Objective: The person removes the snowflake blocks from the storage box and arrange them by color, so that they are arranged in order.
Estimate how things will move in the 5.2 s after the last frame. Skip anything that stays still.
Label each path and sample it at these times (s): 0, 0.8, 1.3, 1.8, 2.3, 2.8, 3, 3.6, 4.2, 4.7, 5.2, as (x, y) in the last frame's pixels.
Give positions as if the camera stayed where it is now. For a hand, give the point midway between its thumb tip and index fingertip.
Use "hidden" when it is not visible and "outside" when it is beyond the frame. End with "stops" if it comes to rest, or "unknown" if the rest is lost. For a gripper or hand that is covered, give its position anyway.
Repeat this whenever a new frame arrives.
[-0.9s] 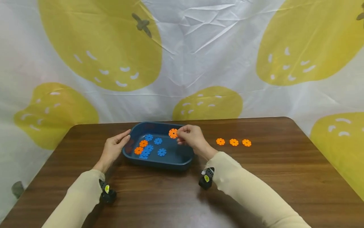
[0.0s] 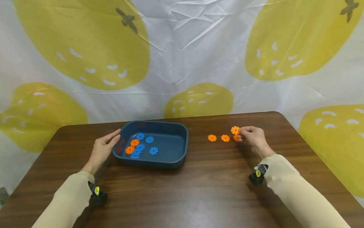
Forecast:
orange snowflake block: (235, 130) (251, 137) stops
right hand: (237, 130) (253, 136) (252, 137) (252, 138) (252, 139) (253, 137) (252, 137) (223, 126) (155, 134) (140, 136) (140, 138)

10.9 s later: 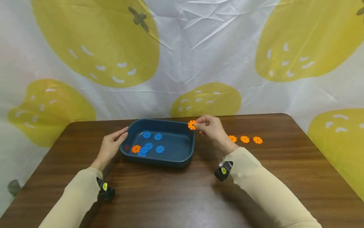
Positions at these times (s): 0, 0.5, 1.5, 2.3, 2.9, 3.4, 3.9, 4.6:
orange snowflake block: hidden (221, 127) (270, 136) (271, 140) stops

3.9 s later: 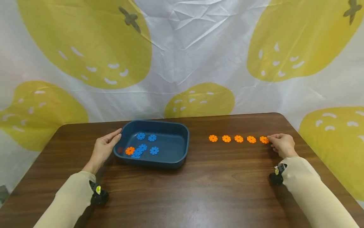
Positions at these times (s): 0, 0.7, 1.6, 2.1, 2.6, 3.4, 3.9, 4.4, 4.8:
right hand: (264, 137) (209, 123) (143, 138) (136, 142) (135, 146) (135, 148) (136, 148) (136, 147) (136, 145)

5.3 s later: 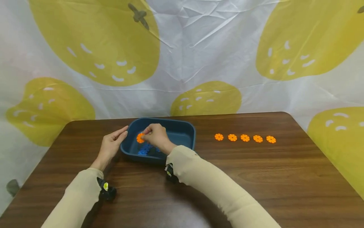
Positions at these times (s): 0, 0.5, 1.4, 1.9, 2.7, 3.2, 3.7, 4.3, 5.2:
orange snowflake block: (140, 138) (160, 131) (218, 128) (245, 129) (282, 134) (287, 139) stops
right hand: (147, 135) (166, 129) (221, 126) (247, 127) (279, 133) (285, 137) stops

